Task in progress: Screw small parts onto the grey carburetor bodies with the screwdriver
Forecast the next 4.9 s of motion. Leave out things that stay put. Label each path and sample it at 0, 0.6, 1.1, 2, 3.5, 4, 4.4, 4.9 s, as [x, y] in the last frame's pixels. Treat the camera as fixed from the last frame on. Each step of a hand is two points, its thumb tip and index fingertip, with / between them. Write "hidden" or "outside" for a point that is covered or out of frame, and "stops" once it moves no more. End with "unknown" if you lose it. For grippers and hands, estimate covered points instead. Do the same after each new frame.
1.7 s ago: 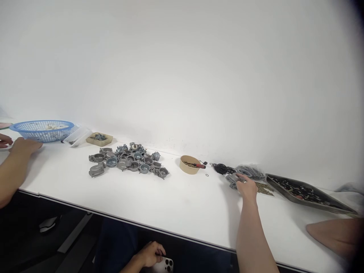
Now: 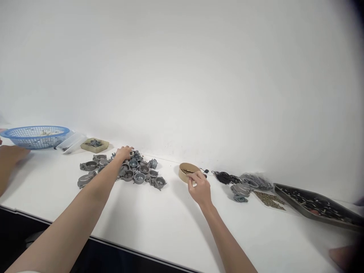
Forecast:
grey carburetor body: [133, 154] [131, 145] [162, 179] [169, 188] stops
left hand: [130, 158]/[134, 149] [133, 148]/[134, 141] [162, 184]/[162, 173] [174, 194]/[168, 179] [174, 196]/[168, 180] [161, 171]/[163, 176] stops
right hand: [192, 177]/[186, 176] [179, 180]/[177, 176] [166, 186]/[168, 171] [182, 184]/[170, 175] [187, 174]/[185, 174] unknown

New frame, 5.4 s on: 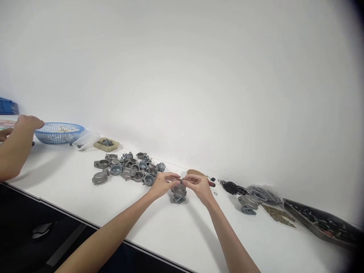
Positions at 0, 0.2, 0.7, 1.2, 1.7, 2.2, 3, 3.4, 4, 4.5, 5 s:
red-handled screwdriver: [207, 182] [207, 182] [207, 182] [207, 182] [207, 182] [205, 181] [216, 179] [206, 185] [203, 187] [199, 187] [201, 191]
left hand: [180, 182]/[181, 178] [179, 181]/[180, 179] [174, 180]/[176, 179] [174, 184]/[177, 186] [176, 187]/[176, 184] [183, 199]/[182, 181] [183, 201]/[181, 181] [182, 201]/[178, 185] [181, 203]/[177, 186] stops
right hand: [183, 180]/[184, 180] [180, 181]/[180, 182] [195, 183]/[194, 182] [189, 189]/[188, 190] [191, 186]/[189, 188] [209, 185]/[206, 182] [227, 174]/[226, 174] [216, 175]/[214, 173] [212, 176]/[210, 175] [208, 176]/[207, 177] [205, 182]/[205, 184]

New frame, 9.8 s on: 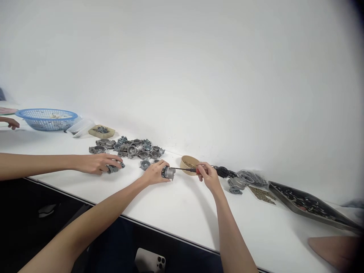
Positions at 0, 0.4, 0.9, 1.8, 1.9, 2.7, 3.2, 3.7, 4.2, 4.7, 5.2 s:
grey carburetor body: [168, 173] [167, 173] [168, 172] [166, 171] [166, 171] [167, 172] [166, 172] [165, 171] [169, 170] [177, 173] [254, 180]
left hand: [170, 179]/[169, 168] [168, 180]/[168, 168] [169, 178]/[168, 167] [167, 178]/[167, 167] [167, 178]/[167, 167] [167, 180]/[168, 168] [167, 178]/[167, 166] [167, 177]/[166, 165] [173, 176]/[167, 166] [175, 181]/[173, 166] [128, 168]/[131, 165]
right hand: [198, 167]/[197, 166] [198, 166]/[197, 167] [199, 165]/[197, 167] [196, 167]/[195, 167] [196, 168]/[195, 167] [197, 167]/[196, 164] [195, 167]/[194, 171] [200, 165]/[200, 165] [191, 165]/[190, 161] [173, 175]/[178, 163] [243, 180]/[258, 174]

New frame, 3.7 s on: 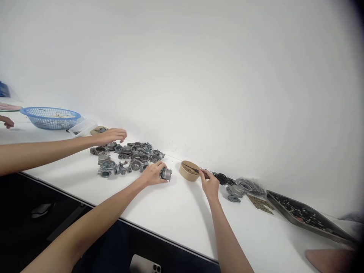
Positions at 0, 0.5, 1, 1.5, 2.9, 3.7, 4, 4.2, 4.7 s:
grey carburetor body: [165, 174] [168, 174] [176, 177] [252, 188] [246, 204] [245, 204] stops
grey carburetor body: hidden hidden [124, 167] [125, 170] [133, 174] [162, 187] [171, 187] [174, 186] [171, 178]
left hand: [166, 181]/[165, 169] [173, 181]/[166, 170] [174, 186]/[173, 171] [129, 170]/[132, 167] [127, 173]/[131, 168] [155, 186]/[167, 180] [166, 194]/[176, 182] [170, 191]/[175, 179] [169, 176]/[167, 173]
right hand: [200, 171]/[199, 171] [191, 170]/[189, 166] [172, 179]/[177, 168] [242, 188]/[256, 183] [240, 202]/[250, 196] [238, 200]/[249, 197] unknown

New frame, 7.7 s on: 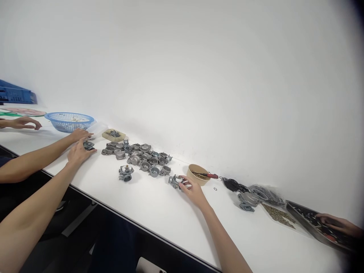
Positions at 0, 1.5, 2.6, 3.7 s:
grey carburetor body: [177, 182] [186, 186] [187, 187] [181, 183]
grey carburetor body: [126, 174] [169, 182] [172, 183] [171, 185]
right hand: [180, 183]/[179, 177] [188, 190]/[186, 178] [198, 194]/[186, 178] [173, 180]/[175, 173]

